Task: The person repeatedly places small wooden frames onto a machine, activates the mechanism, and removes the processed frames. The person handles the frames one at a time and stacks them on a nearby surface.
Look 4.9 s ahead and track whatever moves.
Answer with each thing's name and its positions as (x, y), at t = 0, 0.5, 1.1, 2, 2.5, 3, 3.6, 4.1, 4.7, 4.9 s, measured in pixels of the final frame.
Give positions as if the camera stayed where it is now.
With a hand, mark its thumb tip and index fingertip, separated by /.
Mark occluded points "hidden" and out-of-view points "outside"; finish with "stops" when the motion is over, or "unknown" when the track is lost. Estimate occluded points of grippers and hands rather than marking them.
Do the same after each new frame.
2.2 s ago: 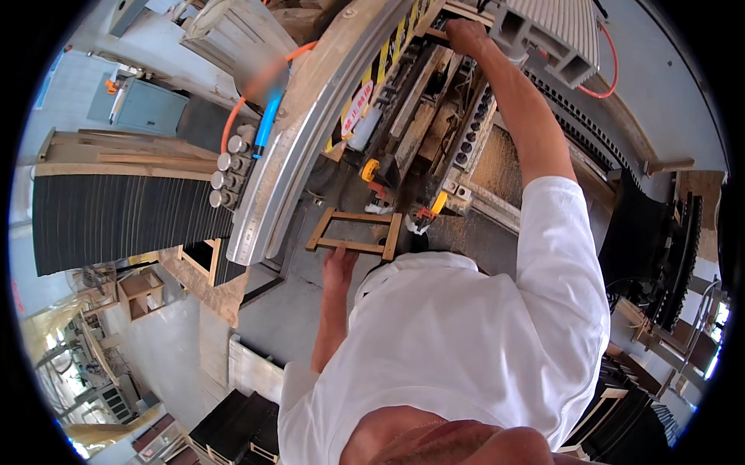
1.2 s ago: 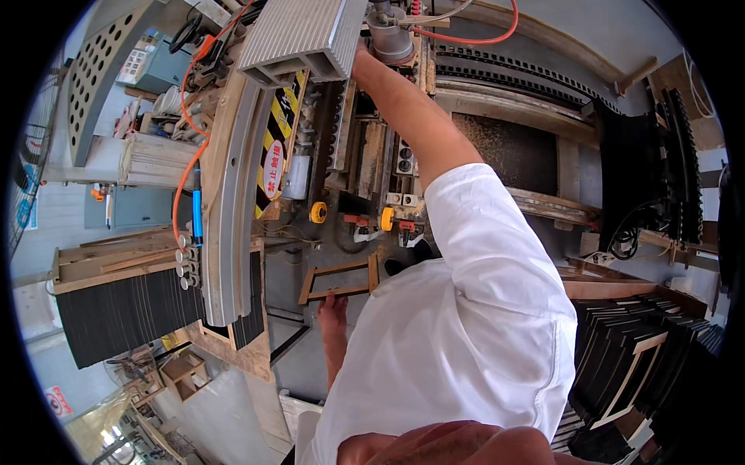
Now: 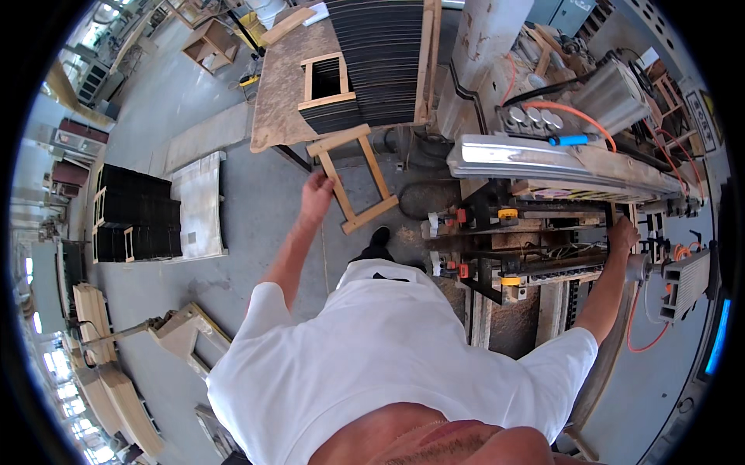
small wooden frame: (353, 178) (317, 87) (326, 77) stops
small wooden frame: (623, 227) (620, 236) (620, 236) (620, 236) (620, 236) (620, 236) (619, 233) (584, 243) (540, 254) (510, 258)
small wooden frame: hidden hidden hidden outside outside outside (518, 458) (591, 330) (591, 257) (601, 243)
left hand: (331, 178)/(334, 173) (291, 82)/(296, 81) (345, 113)/(341, 92) (408, 223)/(417, 216) (511, 258)/(515, 252) (587, 238)/(590, 238) (611, 226)/(606, 231) (557, 246)/(563, 245) (530, 244)/(534, 242) (479, 245)/(487, 244)
right hand: (614, 229)/(621, 223) (574, 238)/(577, 240) (461, 270)/(468, 271) outside outside outside (483, 464)/outside (559, 335)/(566, 332) (566, 256)/(577, 253) (577, 243)/(585, 239)

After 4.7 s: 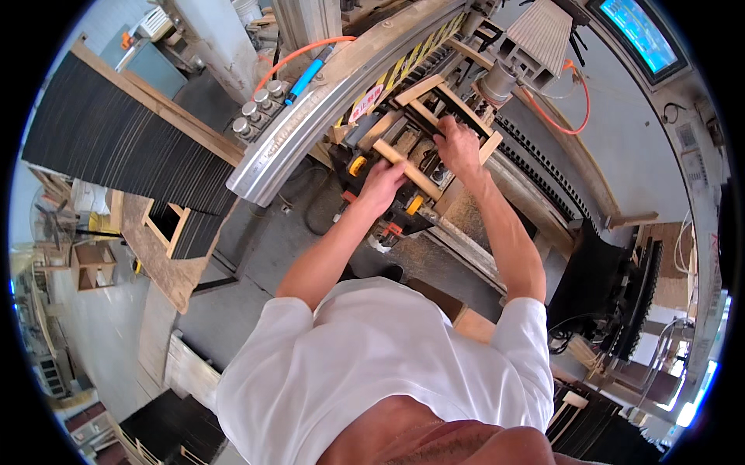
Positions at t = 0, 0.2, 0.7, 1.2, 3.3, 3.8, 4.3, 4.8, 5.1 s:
small wooden frame: (410, 163) (385, 198) (326, 218) (326, 223) (165, 224) stops
small wooden frame: (449, 117) (451, 99) (463, 75) (463, 65) (469, 75) stops
small wooden frame: (567, 421) (567, 421) (567, 421) (567, 421) (567, 421) (567, 421) (567, 421) (551, 425) (559, 422)
left hand: (401, 163)/(405, 158) (363, 210)/(370, 201) (303, 236)/(308, 228) (306, 235)/(312, 232) (149, 237)/(153, 234) (187, 225)/(172, 218) (187, 222)/(175, 214) (321, 241)/(320, 229) (387, 182)/(387, 173)
right hand: (438, 138)/(443, 126) (438, 118)/(440, 108) (456, 89)/(454, 80) (459, 76)/(455, 73) (373, 181)/(376, 176) (367, 257)/(372, 251) (483, 325)/(491, 320) (543, 426)/(552, 424) (541, 431)/(550, 428)

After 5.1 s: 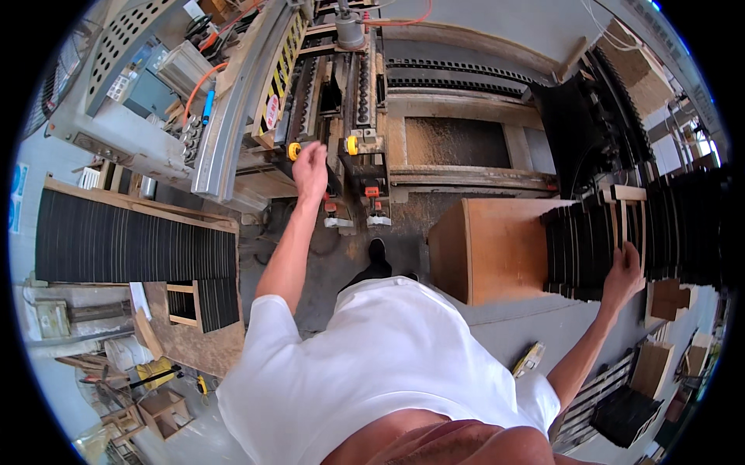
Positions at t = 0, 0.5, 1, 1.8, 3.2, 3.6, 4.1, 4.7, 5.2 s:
small wooden frame: (329, 41) (329, 41) (330, 54) (319, 99) (292, 224) (297, 232) (299, 252) (245, 307) (182, 319)
small wooden frame: (629, 230) (570, 174) (434, 91) (332, 70) (330, 40) (334, 35) (325, 37) (326, 35) hidden
left hand: (322, 147)/(320, 143) (323, 56)/(329, 66) (331, 71)/(335, 76) (323, 121)/(324, 117) (283, 254)/(287, 249) (300, 246)/(303, 244) (308, 261)/(308, 260) (252, 324)/(249, 321) (181, 340)/(181, 337)
right hand: (620, 250)/(626, 242) (560, 217)/(566, 199) (440, 120)/(437, 109) (339, 87)/(332, 79) (334, 51)/(329, 47) (334, 45)/(333, 43) (333, 45)/(326, 42) (331, 46)/(325, 40) (307, 79)/(309, 74)

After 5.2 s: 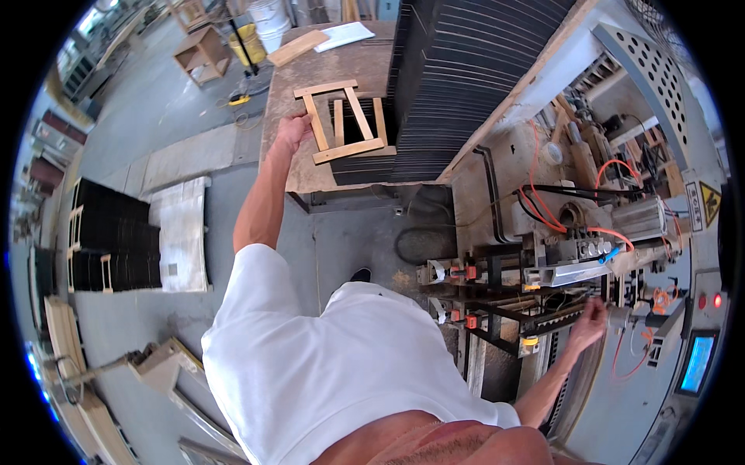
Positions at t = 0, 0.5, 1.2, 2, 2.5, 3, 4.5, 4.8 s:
small wooden frame: (340, 120) (362, 122) (365, 129) stops
small wooden frame: hidden hidden (611, 288) (611, 288) (611, 288) (595, 297) (495, 304) (469, 288)
small wooden frame: outside outside outside outside outside (569, 388) (590, 294) (598, 289)
left hand: (311, 116)/(313, 113) (361, 134)/(352, 117) (386, 170)/(381, 152) (535, 327)/(536, 323) (601, 278)/(591, 280) (582, 289)/(576, 288) (456, 291)/(463, 287) (435, 273)/(439, 271)
right hand: (592, 300)/(594, 299) (505, 322)/(509, 320) (504, 423)/(509, 424) outside outside (553, 401)/(559, 401) (579, 300)/(584, 297) (590, 294)/(595, 288)

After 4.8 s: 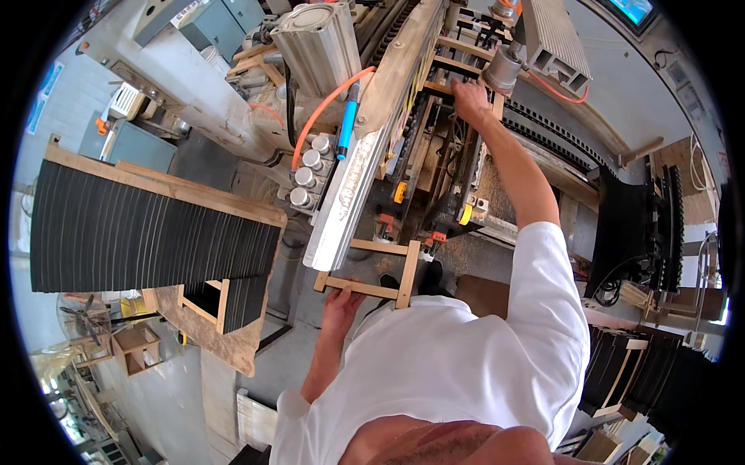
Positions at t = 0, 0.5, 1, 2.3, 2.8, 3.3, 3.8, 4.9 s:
small wooden frame: (368, 270) (355, 267) (379, 259) (333, 294) (239, 345) (208, 290) (196, 300) (203, 302)
small wooden frame: (461, 84) (458, 61) (457, 62) (455, 58) (460, 63) hidden hidden (466, 66)
left hand: (347, 287)/(351, 279) (340, 288)/(343, 282) (362, 278)/(367, 274) (332, 313)/(327, 308) (236, 366)/(233, 360) (194, 308)/(195, 306) (233, 304)/(220, 298) (327, 282)/(322, 272)
right hand: (460, 97)/(457, 89) (456, 72)/(451, 69) (453, 73)/(450, 71) (447, 71)/(449, 65) (439, 58)/(446, 53) (398, 212)/(398, 206) (386, 269)/(388, 265) (622, 345)/(630, 344)

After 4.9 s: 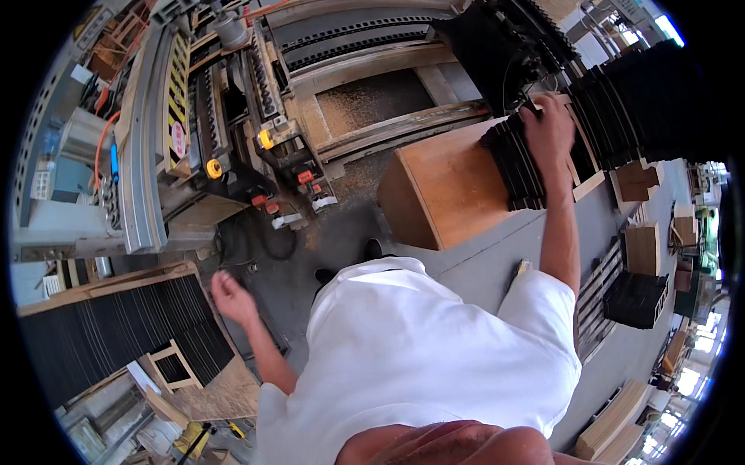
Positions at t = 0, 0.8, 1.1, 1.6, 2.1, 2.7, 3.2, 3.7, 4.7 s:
small wooden frame: (215, 46) (215, 46) (218, 51) (217, 89) (231, 116) (233, 213) (230, 248) (242, 244) (260, 230)
small wooden frame: (573, 145) (544, 110) (419, 68) (231, 66) (220, 72) (214, 70) (214, 58) (208, 50) (207, 47)
left hand: (224, 279)/(217, 274) (217, 67)/(228, 75) (217, 60)/(222, 65) (237, 106)/(237, 101) (236, 130)/(237, 128) (249, 247)/(248, 237) (242, 273)/(243, 267) (255, 269)/(256, 265) (272, 247)/(273, 246)
right hand: (527, 111)/(535, 103) (540, 139)/(543, 133) (436, 105)/(435, 94) (258, 82)/(258, 76) (241, 88)/(235, 83) (221, 85)/(215, 85) (216, 76)/(211, 74) (213, 61)/(210, 61) (216, 58)/(212, 58)

